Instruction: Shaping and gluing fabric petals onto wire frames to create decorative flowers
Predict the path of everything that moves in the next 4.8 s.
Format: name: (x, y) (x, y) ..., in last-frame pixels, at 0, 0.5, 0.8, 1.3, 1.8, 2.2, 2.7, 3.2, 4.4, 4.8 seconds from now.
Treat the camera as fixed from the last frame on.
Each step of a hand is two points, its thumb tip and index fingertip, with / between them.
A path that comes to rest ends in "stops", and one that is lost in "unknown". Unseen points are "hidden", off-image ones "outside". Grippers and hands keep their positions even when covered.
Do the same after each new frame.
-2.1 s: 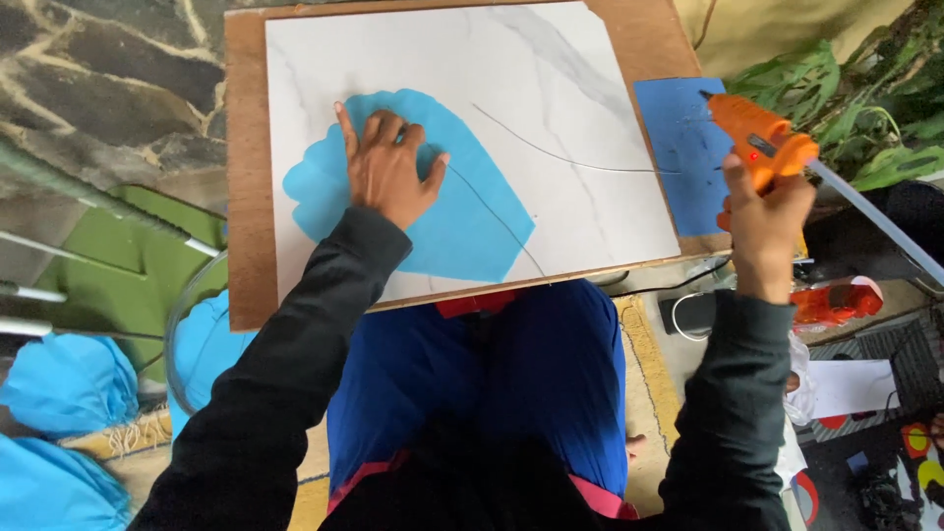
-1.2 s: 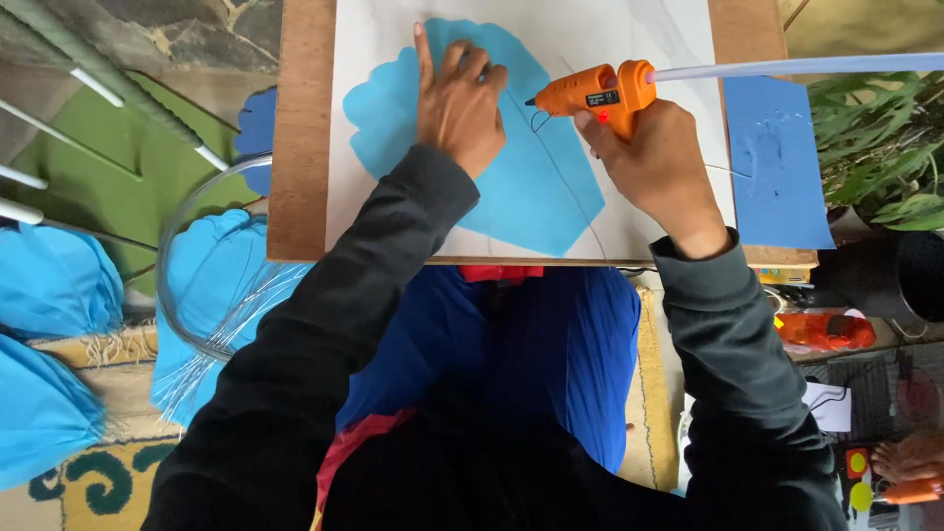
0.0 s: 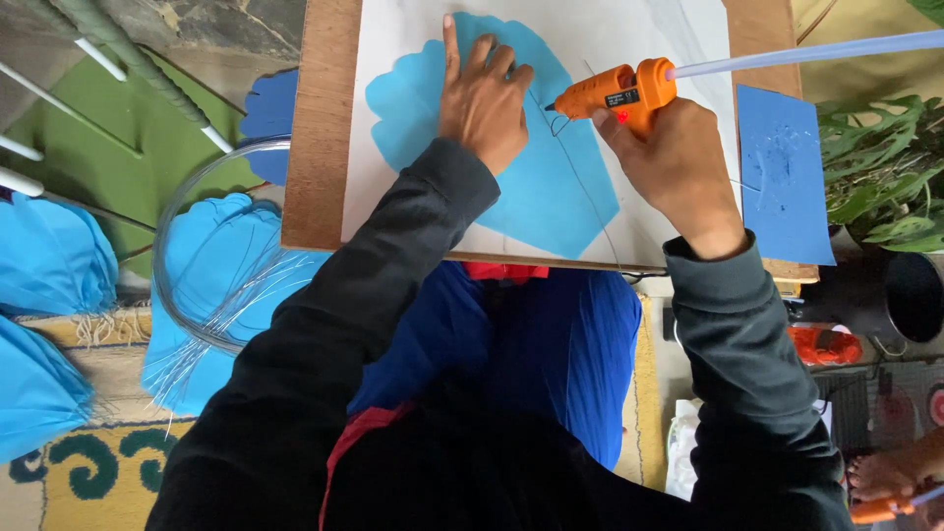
orange hot glue gun: (621, 94) (624, 104) (630, 111) (631, 112) (633, 119) (639, 125) (646, 140) (655, 147) (663, 170) (670, 180)
right hand: (604, 119)/(642, 152) (604, 129)/(643, 157) (612, 136)/(649, 159) (613, 139)/(645, 158) (616, 142)/(654, 173) (619, 149)/(662, 185) (627, 163)/(674, 199) (637, 170)/(672, 195) (648, 191)/(687, 223) (653, 203)/(700, 236)

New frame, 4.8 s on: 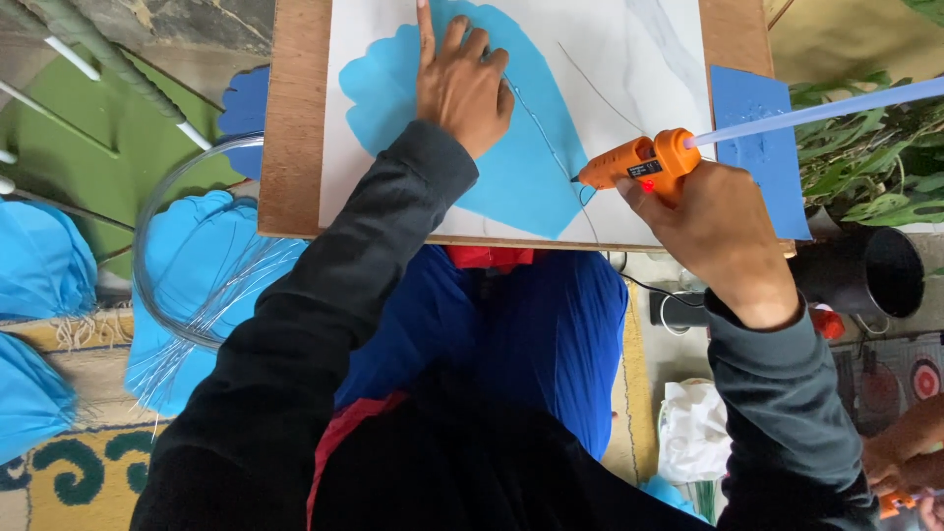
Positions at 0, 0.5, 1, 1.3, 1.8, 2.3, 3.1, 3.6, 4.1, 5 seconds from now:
orange hot glue gun: (647, 162) (650, 173) (652, 180) (654, 184) (653, 188) (732, 211) (649, 208) (647, 209) (711, 203) (771, 143)
left hand: (496, 77)/(491, 64) (494, 77)/(489, 64) (492, 75)/(486, 62) (490, 76)/(486, 62) (489, 75)/(485, 64) (481, 78)/(477, 67) (477, 76)/(473, 65) (478, 76)/(474, 65) (480, 77)/(476, 66) (488, 73)/(487, 58)
right hand: (632, 185)/(679, 217) (637, 197)/(676, 223) (638, 205)/(687, 240) (640, 209)/(682, 233) (636, 212)/(681, 243) (729, 219)/(715, 213) (640, 217)/(666, 219) (639, 220)/(663, 217) (706, 209)/(693, 204) (756, 167)/(770, 181)

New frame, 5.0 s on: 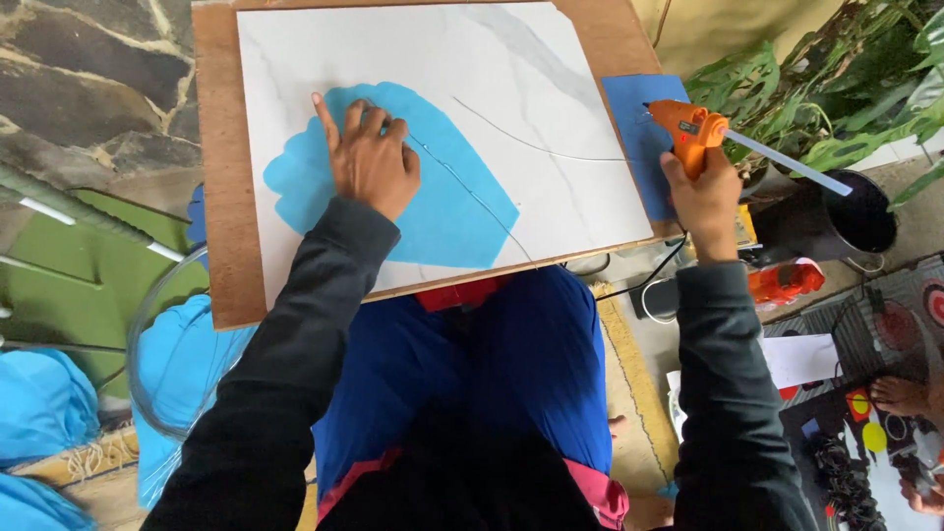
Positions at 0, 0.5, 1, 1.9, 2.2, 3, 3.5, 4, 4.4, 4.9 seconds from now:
thin metal wire: (472, 196) (472, 196) (472, 196) (472, 196) (472, 196) (472, 196) (497, 201) stops
left hand: (400, 145)/(397, 132) (402, 143)/(397, 132) (401, 144)/(398, 139) (398, 144)/(398, 133) (390, 147)/(408, 121) (424, 169)/(442, 154) (422, 172)/(443, 160) (438, 197)/(459, 176) (434, 197)/(457, 177) (434, 205)/(468, 185)
right hand: (671, 160)/(689, 170) (509, 180)/(497, 161) (448, 165)/(462, 150) (446, 180)/(435, 163) (446, 186)/(448, 179) (462, 200)/(460, 174) (510, 237)/(514, 209) (531, 239)/(528, 232) (528, 244)/(528, 242) (533, 246)/(527, 240)

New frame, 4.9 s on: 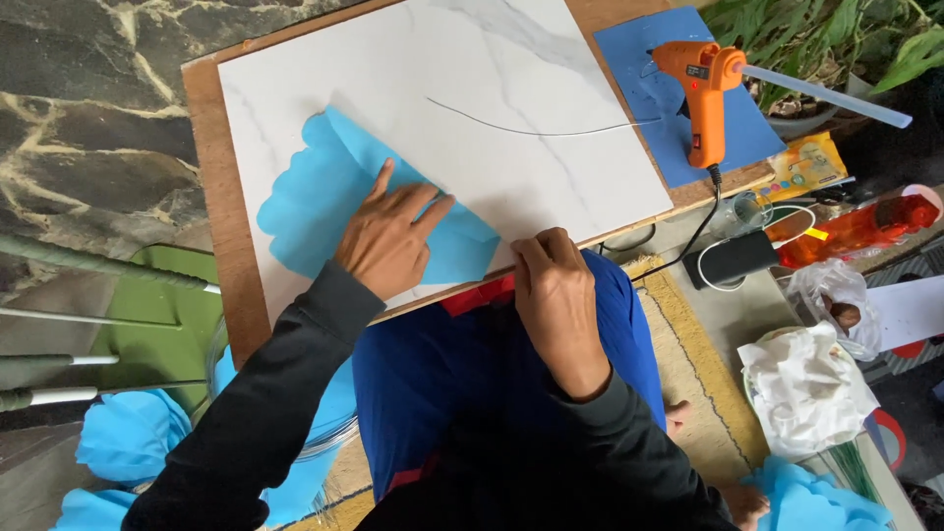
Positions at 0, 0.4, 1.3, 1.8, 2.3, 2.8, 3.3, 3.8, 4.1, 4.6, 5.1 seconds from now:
left hand: (419, 229)/(448, 201) (422, 228)/(456, 210) (437, 234)/(462, 223) (445, 234)/(463, 226) (452, 242)/(470, 229) (450, 241)/(477, 230) (453, 239)/(480, 234) (457, 240)/(482, 242) (453, 239)/(483, 237) (430, 233)/(449, 213) (413, 218)/(426, 190)

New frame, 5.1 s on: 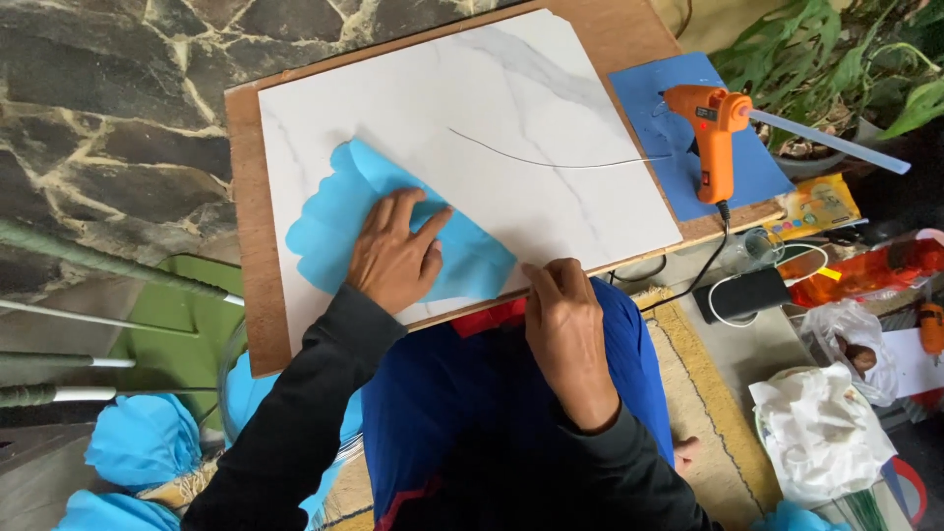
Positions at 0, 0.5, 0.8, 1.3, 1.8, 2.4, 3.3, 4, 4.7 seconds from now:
light blue scalloped fabric petal: (392, 232) (396, 227) (399, 229) (398, 231) (455, 262) (450, 268) (452, 264) (451, 290) (445, 287)
thin metal wire: (496, 240) (498, 236) (499, 237) (499, 238) (525, 184) (506, 192) (522, 174) (495, 206) (482, 206)
left hand: (433, 239)/(447, 212) (437, 234)/(441, 194) (438, 236)/(434, 194) (437, 237)/(425, 193) (427, 259)/(421, 216) (485, 238)/(483, 204) (487, 234)/(477, 189) (358, 271)/(356, 233) (342, 278)/(335, 245)
right hand: (537, 287)/(521, 273) (540, 285)/(524, 270) (542, 285)/(524, 270) (544, 284)/(524, 270) (593, 188)/(579, 177) (512, 213)/(502, 207) (707, 169)/(741, 150) (710, 129)/(721, 140) (697, 137)/(699, 128)

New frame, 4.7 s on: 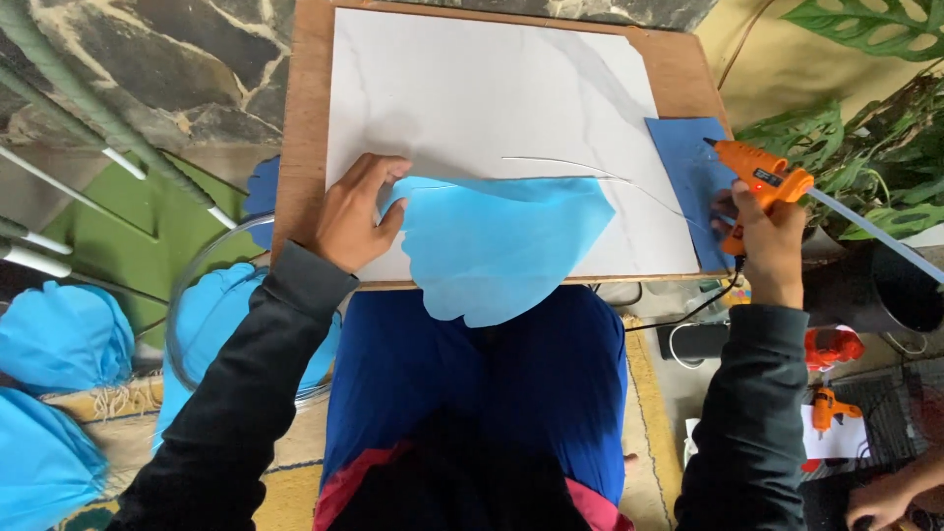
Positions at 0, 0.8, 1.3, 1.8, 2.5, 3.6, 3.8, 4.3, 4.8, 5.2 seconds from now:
orange hot glue gun: (761, 180) (669, 201) (521, 158) (523, 186) (459, 184) (438, 176) stops
light blue scalloped fabric petal: (499, 243) (501, 233) (486, 231) (481, 230) (491, 225) stops
left hand: (398, 204)/(409, 168) (402, 217)/(404, 211) (404, 217)/(409, 204) (400, 220)/(410, 199) (406, 224)/(412, 195) stops
right hand: (741, 187)/(742, 180) (656, 217)/(655, 201) (527, 172)/(517, 172) (536, 203)/(527, 196) (476, 203)/(486, 208) (458, 189)/(479, 197) (458, 187)/(477, 193) (459, 185)/(478, 191) (455, 187)/(481, 201) (454, 189)/(485, 205)

